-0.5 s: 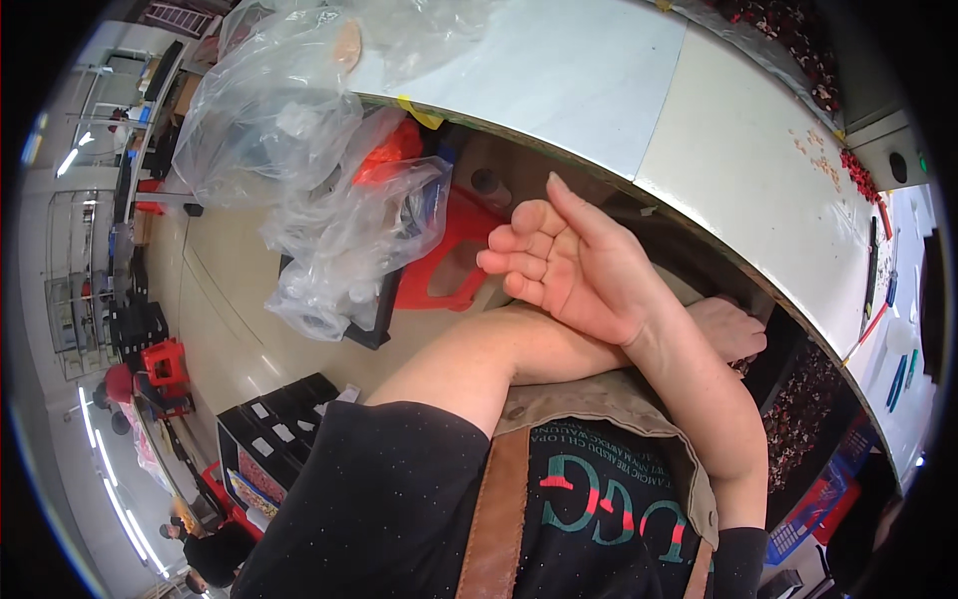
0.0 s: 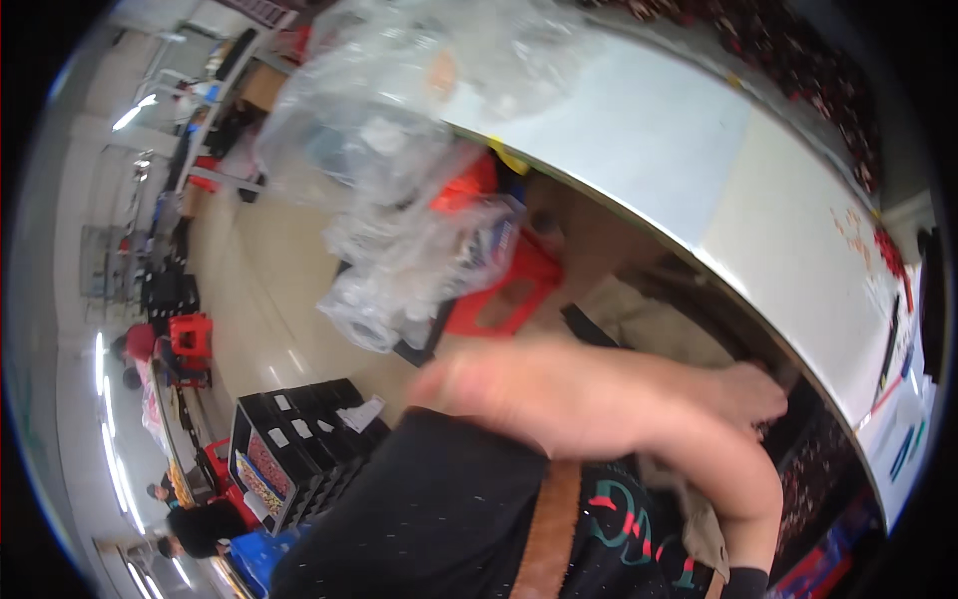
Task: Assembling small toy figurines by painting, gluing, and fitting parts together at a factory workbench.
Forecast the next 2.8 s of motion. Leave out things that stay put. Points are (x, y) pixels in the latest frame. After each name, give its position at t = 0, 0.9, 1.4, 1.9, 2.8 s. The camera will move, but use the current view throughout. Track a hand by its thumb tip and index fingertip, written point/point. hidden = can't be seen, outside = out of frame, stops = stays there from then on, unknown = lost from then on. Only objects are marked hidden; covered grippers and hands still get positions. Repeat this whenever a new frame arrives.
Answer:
small dark brown toy figurine: hidden (712, 365) (717, 388) (719, 389) (729, 388)
left hand: (744, 442)/(751, 417) (708, 388)/(726, 364) (724, 374)/(716, 374) (719, 379)/(721, 380) (721, 378)/(729, 375)
right hand: (478, 392)/(437, 400) (749, 434)/(761, 413) (711, 403)/(741, 374) (706, 402)/(742, 363) (732, 416)/(765, 383)

